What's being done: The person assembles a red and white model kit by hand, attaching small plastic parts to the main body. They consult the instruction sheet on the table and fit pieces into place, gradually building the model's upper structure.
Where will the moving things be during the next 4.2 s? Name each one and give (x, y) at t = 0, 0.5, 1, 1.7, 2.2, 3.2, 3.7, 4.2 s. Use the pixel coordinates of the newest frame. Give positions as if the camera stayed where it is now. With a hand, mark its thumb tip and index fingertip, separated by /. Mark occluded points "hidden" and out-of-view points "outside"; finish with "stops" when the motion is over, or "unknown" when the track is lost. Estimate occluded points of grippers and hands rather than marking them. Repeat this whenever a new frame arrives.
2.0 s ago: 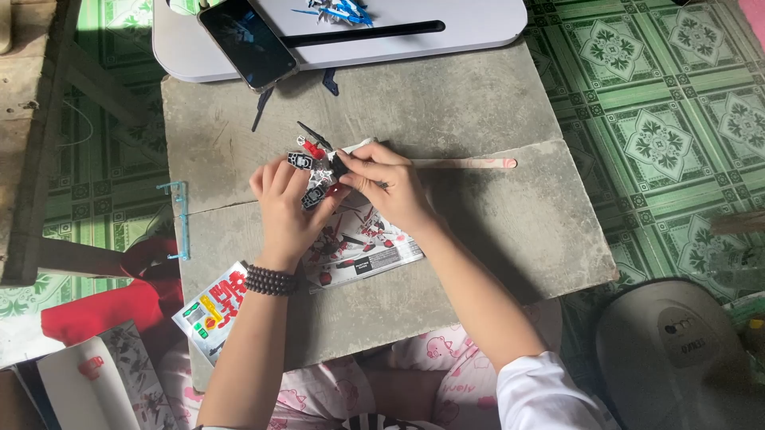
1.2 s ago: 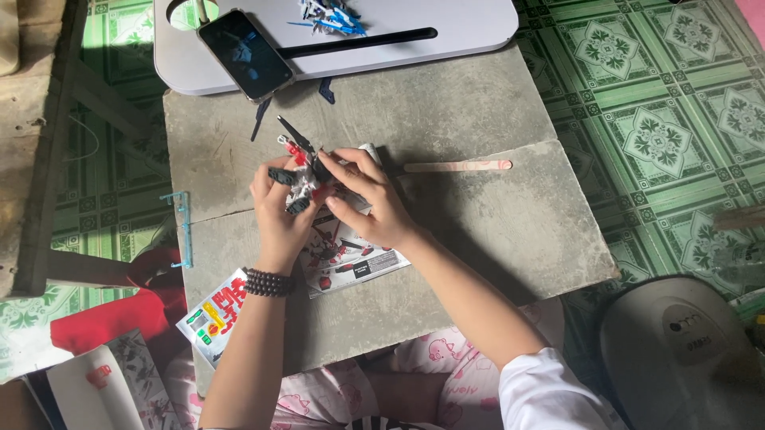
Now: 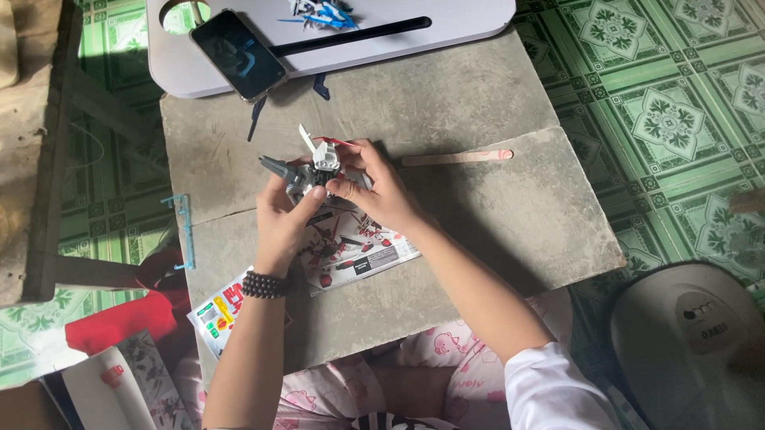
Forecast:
red and white robot model: (316, 173) (309, 172) (309, 179) (304, 177) (307, 177) (332, 182) stops
left hand: (329, 188)/(310, 157) (326, 188)/(315, 163) (326, 193)/(313, 169) (318, 192)/(310, 166) (316, 194)/(311, 165) (335, 197)/(334, 197) (331, 193)/(333, 197) (330, 192)/(331, 189)
right hand: (326, 187)/(334, 149) (320, 190)/(324, 156) (324, 194)/(333, 176) (310, 209)/(315, 165) (316, 201)/(320, 173) (346, 165)/(333, 148) (342, 171)/(329, 158) (341, 175)/(329, 158)

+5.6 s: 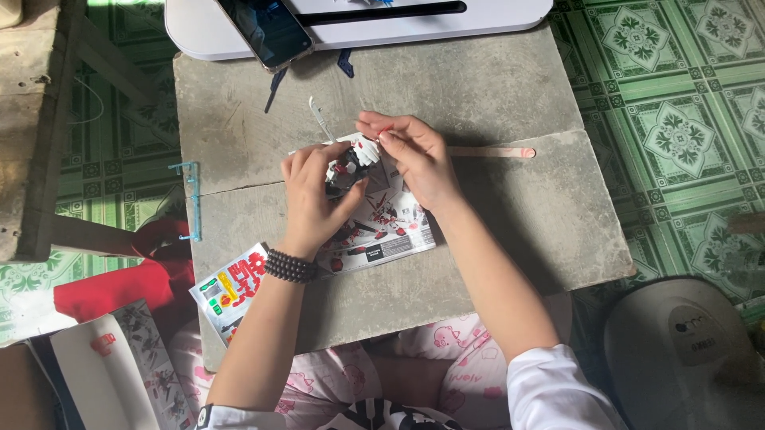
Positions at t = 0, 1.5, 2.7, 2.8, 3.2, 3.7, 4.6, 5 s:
red and white robot model: (350, 164) (357, 170) (355, 170) (357, 167) (331, 147) (333, 139) (356, 142) (352, 141)
left hand: (363, 178)/(347, 149) (366, 191)/(359, 153) (367, 189)/(357, 151) (367, 185)/(355, 147) (345, 162)/(317, 125) (342, 162)/(315, 124) (349, 164)/(345, 146) (349, 161)/(343, 147)
right hand: (380, 134)/(370, 124) (373, 149)/(365, 143) (364, 168)/(364, 142) (363, 165)/(362, 135) (376, 143)/(380, 133) (340, 191)/(344, 139) (358, 157)/(353, 158) (354, 158)/(356, 165)

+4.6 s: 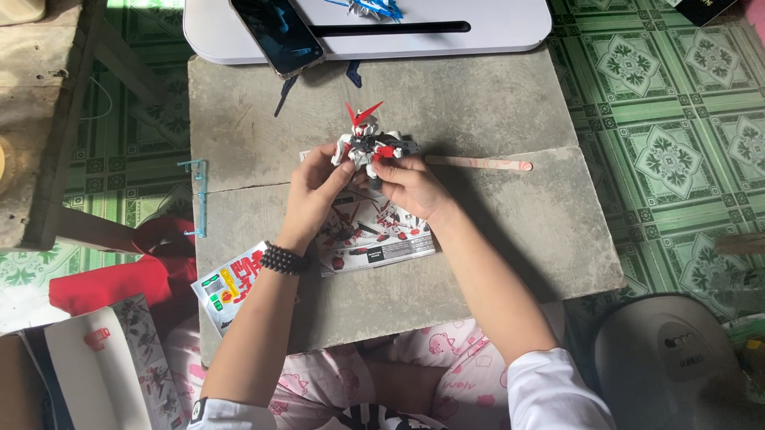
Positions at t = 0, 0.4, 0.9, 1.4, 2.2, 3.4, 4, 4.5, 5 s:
red and white robot model: (365, 145) (361, 144) (353, 147) (348, 145) (354, 148) (345, 140) (364, 146) (373, 142) (366, 150)
left hand: (356, 166)/(353, 149) (357, 163)/(351, 149) (357, 163)/(331, 124) (351, 163)/(333, 132) (360, 168)/(342, 134) (349, 157)/(334, 134) (363, 167)/(346, 129) (360, 164)/(356, 141) (356, 163)/(351, 152)
right hand: (366, 160)/(361, 160) (362, 159)/(364, 166) (360, 155)/(364, 152) (381, 144)/(391, 120) (373, 152)/(375, 142) (412, 130)/(400, 124) (369, 169)/(403, 108) (380, 160)/(399, 109) (373, 167)/(388, 115)

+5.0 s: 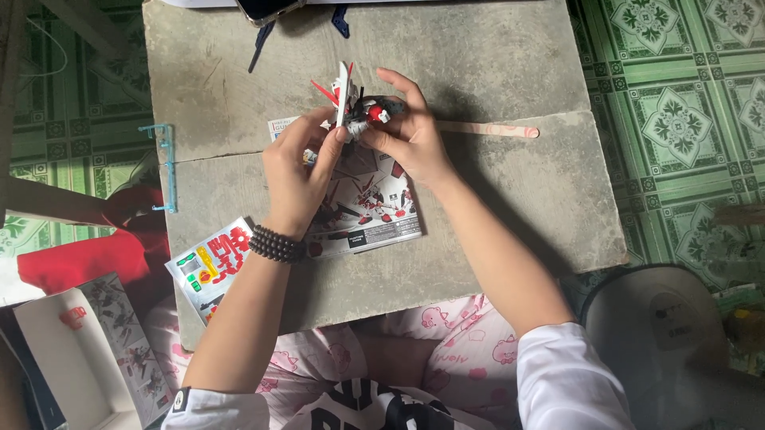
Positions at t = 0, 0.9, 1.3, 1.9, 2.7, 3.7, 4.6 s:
left hand: (341, 130)/(335, 116) (341, 133)/(342, 132) (341, 130)/(340, 123) (345, 132)/(338, 128) (357, 147)/(351, 142) (339, 164)/(341, 155) (301, 136)/(309, 108)
right hand: (361, 134)/(378, 72) (356, 139)/(363, 97) (361, 133)/(367, 94) (363, 140)/(372, 93) (389, 112)/(401, 130) (431, 99)/(435, 84) (367, 151)/(378, 84)

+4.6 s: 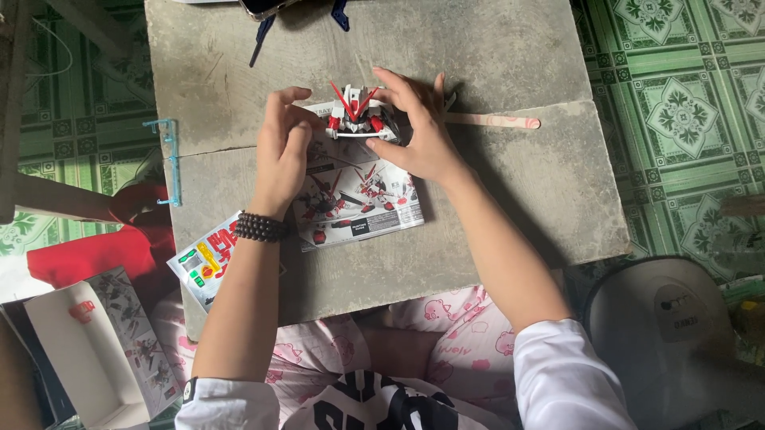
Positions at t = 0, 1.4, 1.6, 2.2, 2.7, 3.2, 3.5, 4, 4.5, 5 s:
left hand: (300, 127)/(308, 99) (327, 139)/(328, 113) (320, 121)/(320, 107) (309, 106)/(318, 110) (299, 134)/(311, 107) (334, 123)/(327, 116) (338, 124)/(331, 118) stops
right hand: (367, 142)/(376, 74) (371, 114)/(376, 90) (371, 115)/(379, 95) (359, 135)/(368, 91) (367, 137)/(392, 55) (354, 129)/(366, 85) (349, 129)/(360, 96) (351, 129)/(357, 87) (351, 126)/(353, 83) (349, 127)/(351, 90)

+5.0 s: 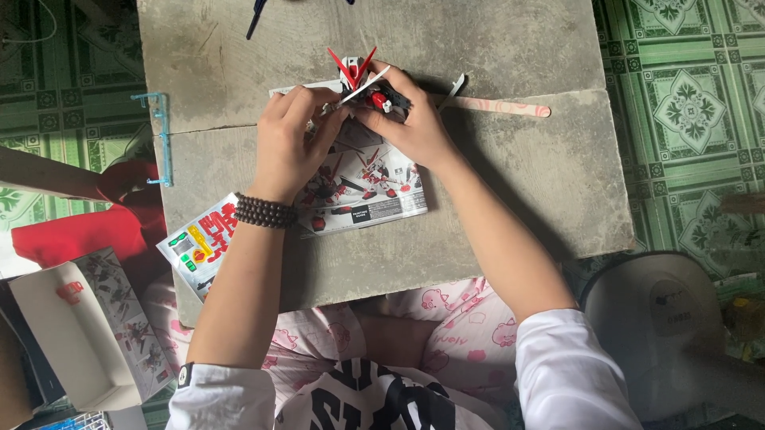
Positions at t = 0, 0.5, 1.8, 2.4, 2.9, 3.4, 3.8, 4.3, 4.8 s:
left hand: (342, 107)/(335, 102) (343, 106)/(332, 102) (347, 107)/(336, 103) (346, 107)/(339, 101) (352, 111)/(334, 96) (355, 113)/(345, 70) (349, 111)/(351, 71) (344, 110)/(327, 64) (337, 113)/(336, 101)

